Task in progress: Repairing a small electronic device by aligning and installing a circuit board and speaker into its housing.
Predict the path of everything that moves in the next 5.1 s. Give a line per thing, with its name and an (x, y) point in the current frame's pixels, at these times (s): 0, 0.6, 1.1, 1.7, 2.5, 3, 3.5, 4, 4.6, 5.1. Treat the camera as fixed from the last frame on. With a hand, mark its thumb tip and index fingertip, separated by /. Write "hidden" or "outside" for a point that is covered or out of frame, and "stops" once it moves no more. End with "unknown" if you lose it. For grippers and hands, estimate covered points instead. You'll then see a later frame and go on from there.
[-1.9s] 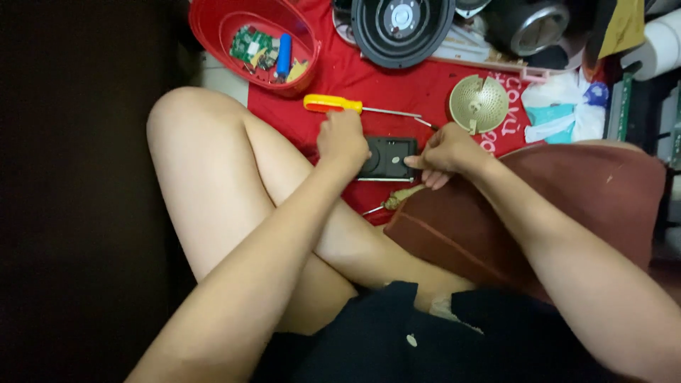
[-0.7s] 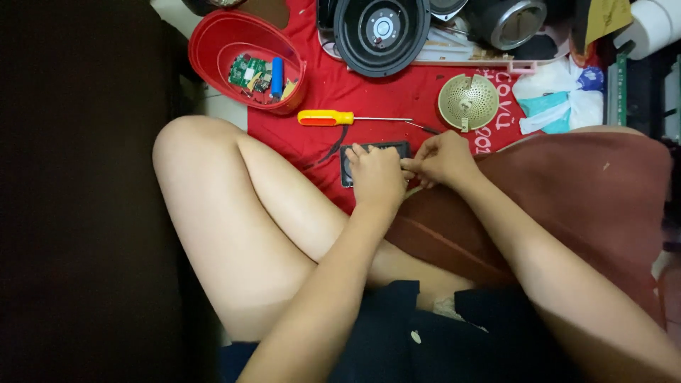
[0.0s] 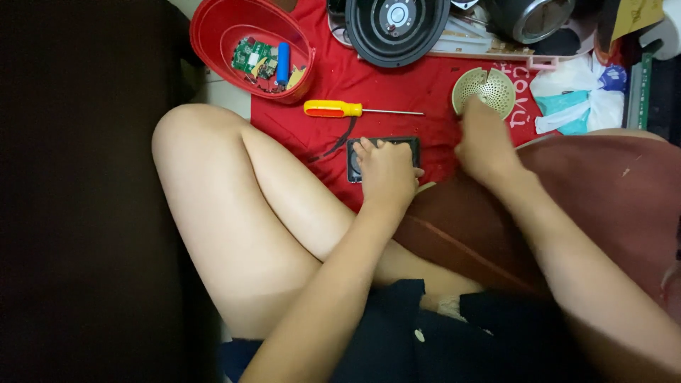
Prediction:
small black precision screwdriver: (475, 107) (505, 96) (514, 101) (538, 117) (468, 144) (468, 144) (468, 144) (468, 144) (468, 144) (495, 139)
left hand: (423, 180)/(387, 150) (420, 177)/(396, 154) (419, 175)/(398, 155) (421, 177)/(394, 163) (424, 180)/(398, 163) (421, 177)/(397, 162) (433, 179)/(389, 145) (432, 172)/(387, 144) (439, 173)/(389, 144) (423, 177)/(401, 156)
right hand: (470, 142)/(469, 117) (496, 104)/(500, 91) (501, 106)/(505, 99) (526, 104)/(524, 106) (489, 105)/(491, 95) (489, 103)/(491, 98) (421, 144)/(422, 130) (417, 154)/(417, 140) (418, 158)/(416, 145) (465, 140)/(467, 128)

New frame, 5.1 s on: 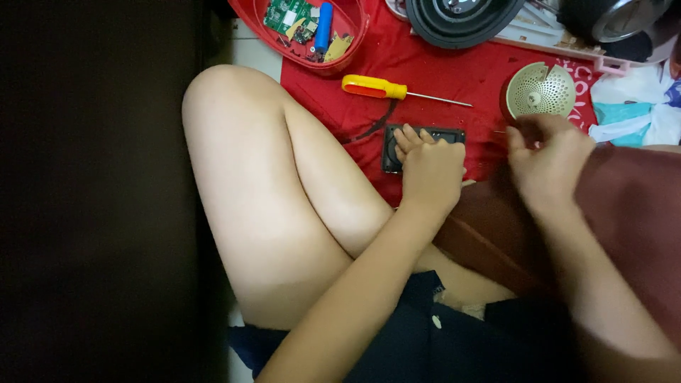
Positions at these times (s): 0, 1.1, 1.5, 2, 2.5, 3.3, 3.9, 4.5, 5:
small black precision screwdriver: (526, 135) (508, 124) (495, 129) (493, 127) (493, 125) (472, 118) (465, 118) (464, 118) (470, 113)
left hand: (456, 166)/(436, 140) (455, 168)/(432, 141) (457, 170)/(434, 142) (459, 164)/(432, 137) (455, 164)/(437, 141) (464, 166)/(418, 120) (466, 161)/(420, 118) (468, 165)/(422, 118) (470, 165)/(424, 119)
right hand: (517, 135)/(522, 122) (511, 138)/(509, 125) (503, 140)/(499, 128) (500, 139)/(495, 131) (496, 138)/(492, 128) (487, 150)/(487, 126) (481, 152)/(479, 119) (479, 137)/(479, 120) (477, 129)/(489, 117)

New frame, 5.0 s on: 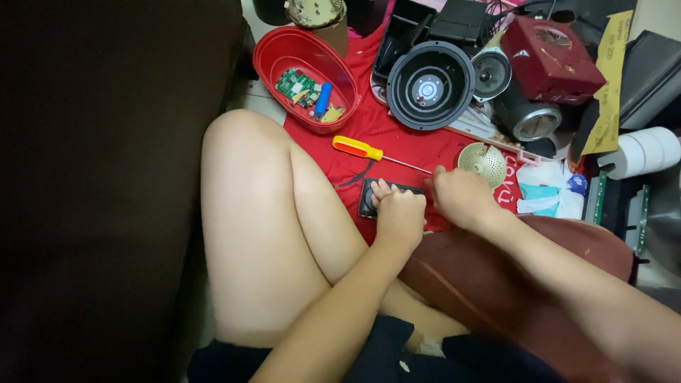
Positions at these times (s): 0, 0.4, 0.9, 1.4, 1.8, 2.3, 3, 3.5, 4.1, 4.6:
small black precision screwdriver: (430, 188) (432, 188) (429, 188) (434, 186) (436, 195) (432, 197) (433, 195) (462, 189) (471, 197) (471, 197)
left hand: (433, 224)/(396, 184) (433, 224)/(397, 183) (432, 225)/(397, 184) (430, 219)/(396, 180) (427, 224)/(392, 186) (407, 202)/(398, 187) (426, 234)/(395, 188) (426, 221)/(389, 184) (428, 224)/(408, 205) (431, 219)/(394, 187)
right hand: (438, 190)/(446, 183) (441, 190)/(445, 181) (434, 186)/(445, 186) (445, 191)/(451, 192) (441, 195)/(449, 189) (434, 194)/(445, 194) (440, 199)/(444, 195) (458, 192)/(462, 196) (487, 171)/(491, 167) (505, 166)/(504, 170)

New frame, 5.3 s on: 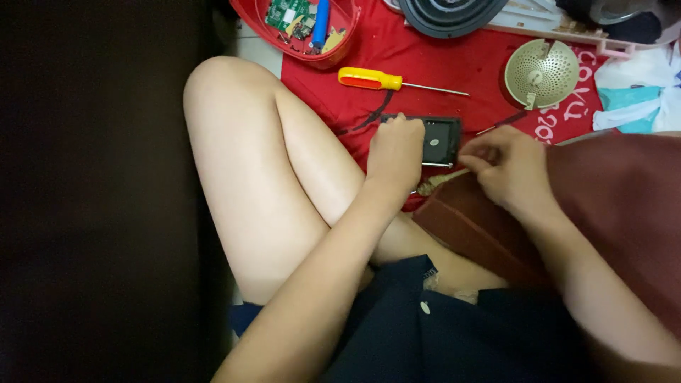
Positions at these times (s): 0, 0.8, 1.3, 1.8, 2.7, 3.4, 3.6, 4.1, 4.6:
small black precision screwdriver: (508, 120) (508, 120) (508, 120) (498, 126) (464, 161) (462, 163) (465, 162) (459, 160) (452, 160)
left hand: (404, 143)/(411, 140) (404, 140)/(412, 143) (409, 137)/(413, 135) (409, 136)/(413, 134) (398, 123)/(406, 126) (397, 129)/(405, 135) (401, 123)/(401, 128) (407, 124)/(407, 130) (403, 126)/(408, 134)
right hand: (465, 164)/(464, 153) (450, 166)/(446, 157) (481, 138)/(469, 133) (496, 132)/(489, 121) (464, 169)/(467, 165) (460, 170)/(470, 165) (464, 172)/(470, 162) (460, 165)/(475, 162) (457, 165)/(476, 164)

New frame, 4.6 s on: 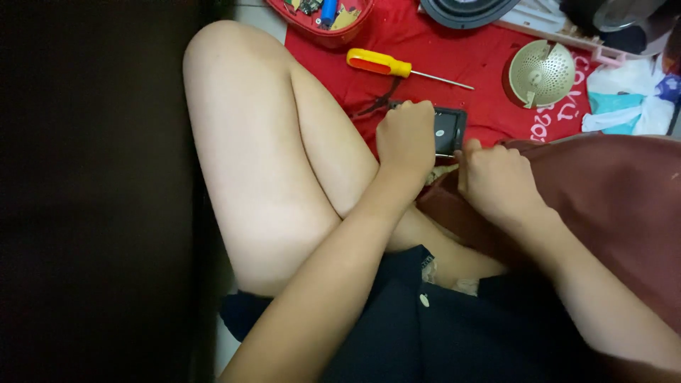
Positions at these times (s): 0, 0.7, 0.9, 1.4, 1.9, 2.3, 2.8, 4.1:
right hand: (463, 161)/(480, 162) (460, 154)/(476, 146) (465, 156)/(466, 158) (462, 150)/(463, 136) (456, 161)/(467, 135) (452, 156)/(467, 151) (441, 152)/(457, 145) (472, 143)/(487, 147)

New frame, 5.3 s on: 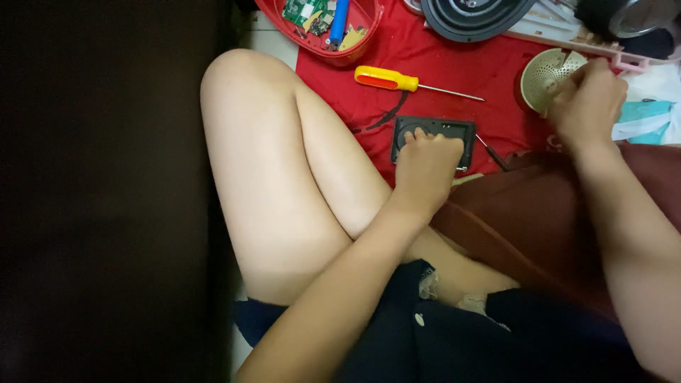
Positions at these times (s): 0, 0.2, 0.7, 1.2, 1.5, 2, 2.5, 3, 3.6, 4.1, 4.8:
left hand: (438, 150)/(439, 155) (440, 151)/(439, 155) (438, 154)/(440, 159) (442, 157)/(441, 161) (444, 152)/(442, 156) (449, 158)/(445, 164) (434, 159)/(447, 169) (427, 159)/(443, 172) (459, 167)/(449, 159) (477, 181)/(443, 155) (452, 167)/(443, 159)
right hand: (572, 85)/(577, 86) (566, 91)/(568, 86) (577, 93)/(578, 85) (601, 124)/(593, 109) (593, 136)/(593, 115) (534, 140)/(532, 123) (439, 129)/(444, 114) (433, 133)/(433, 121) (520, 96)/(520, 97) (554, 104)/(555, 94) (476, 107)/(472, 102)

